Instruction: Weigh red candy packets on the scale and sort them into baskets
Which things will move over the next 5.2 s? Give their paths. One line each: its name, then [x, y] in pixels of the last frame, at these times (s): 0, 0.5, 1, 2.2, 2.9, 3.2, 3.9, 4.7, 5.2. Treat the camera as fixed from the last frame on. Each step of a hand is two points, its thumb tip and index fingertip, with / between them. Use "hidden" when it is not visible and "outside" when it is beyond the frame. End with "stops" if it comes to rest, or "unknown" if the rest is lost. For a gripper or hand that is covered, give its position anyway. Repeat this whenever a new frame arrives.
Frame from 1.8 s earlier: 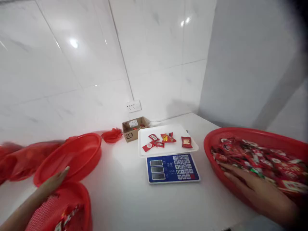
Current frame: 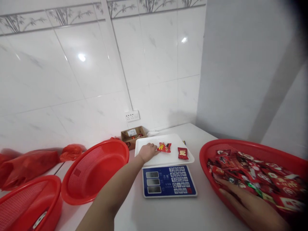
bunch of red and white candy packets: [152, 151] [119, 153] [111, 173] stops
bunch of red and gold candy packets: [170, 150] [170, 150] [173, 149] hidden [113, 168] stops
handful of red candy packets: hidden hidden hidden hidden [238, 165] [238, 158] [204, 150] [171, 142] [160, 145]
left hand: [157, 153]/[156, 148] [127, 150]/[124, 150] [176, 146]/[169, 139] [128, 165]/[126, 155] [142, 196]/[141, 182] unknown

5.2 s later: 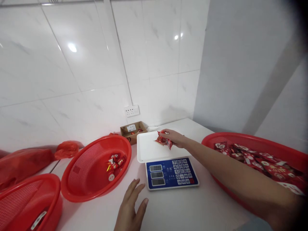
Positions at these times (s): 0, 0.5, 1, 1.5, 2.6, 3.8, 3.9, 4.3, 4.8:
left hand: [143, 198]/[144, 185] [143, 198]/[145, 185] [144, 199]/[145, 185] [145, 199]/[146, 186] [147, 203]/[148, 188] [154, 201]/[154, 187] [154, 201]/[154, 188] [153, 202]/[153, 188] [152, 203]/[153, 189]
right hand: [158, 134]/[161, 135] [154, 133]/[157, 135] [156, 132]/[157, 134] [165, 137]/[166, 135] [174, 140]/[170, 136] [233, 152]/[224, 144] [232, 149]/[225, 142] [237, 149]/[227, 145] [237, 158]/[235, 155]

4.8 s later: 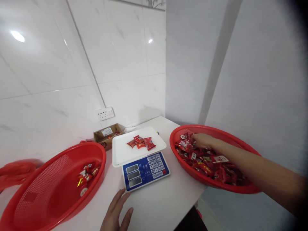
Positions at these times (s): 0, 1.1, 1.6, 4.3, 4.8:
bunch of red and green candy packets: [193, 139] [138, 150] stops
left hand: [128, 207]/[129, 192] [116, 219]/[119, 202] [129, 214]/[132, 198] unknown
right hand: [194, 145]/[192, 143] [163, 153]/[156, 146] [185, 176]/[179, 162] [186, 178]/[180, 165] [185, 177]/[180, 165]

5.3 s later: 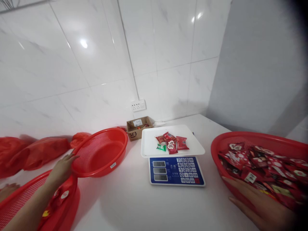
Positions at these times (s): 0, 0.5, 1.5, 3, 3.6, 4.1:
red plastic basket: [99, 152] [103, 155] [108, 162] stops
handful of red candy packets: [171, 141] [171, 141] [171, 141] [176, 141] [103, 172] [103, 172]
bunch of red and green candy packets: [167, 147] [167, 147] [167, 145] [118, 158] stops
left hand: [73, 164]/[82, 156] [112, 174]/[121, 166] [164, 149]/[164, 139] [174, 147]/[169, 138] [150, 141]/[148, 138] [167, 139]/[161, 130]

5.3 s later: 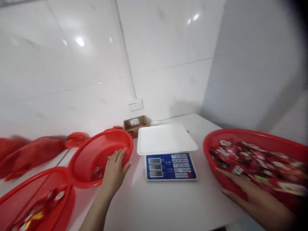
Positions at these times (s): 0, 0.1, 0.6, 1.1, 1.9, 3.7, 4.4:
small bunch of red candy packets: hidden hidden [233, 168] [248, 146] [161, 137] [162, 140] [162, 140]
left hand: [127, 161]/[124, 150] [128, 167]/[127, 157] [127, 166]/[126, 157] [128, 164]/[127, 156] [142, 173]/[144, 170] [146, 173]/[145, 170] [145, 172]/[144, 169]
right hand: [223, 190]/[216, 167] [227, 183]/[216, 164] [242, 176]/[222, 164] [248, 150]/[239, 145] [166, 125]/[165, 122] [248, 160]/[241, 152] [237, 156]/[229, 145]

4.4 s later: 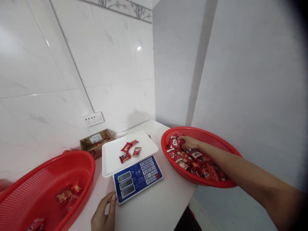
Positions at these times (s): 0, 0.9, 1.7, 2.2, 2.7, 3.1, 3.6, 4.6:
handful of dark red candy packets: hidden [191, 134] [180, 140] [144, 137] [140, 173] [135, 222] [137, 221] [127, 217]
left hand: [116, 197]/[115, 194] [115, 198]/[115, 195] [115, 198]/[117, 195] [113, 198]/[115, 194] [132, 201]/[150, 202] [131, 199]/[140, 198] [138, 208]/[145, 206] [124, 198]/[133, 201]
right hand: [182, 148]/[177, 141] [191, 138]/[185, 133] [176, 143]/[175, 145] [139, 141]/[138, 135] [132, 220]/[125, 206] outside/[127, 203] [137, 219]/[131, 201] [134, 154]/[134, 146]

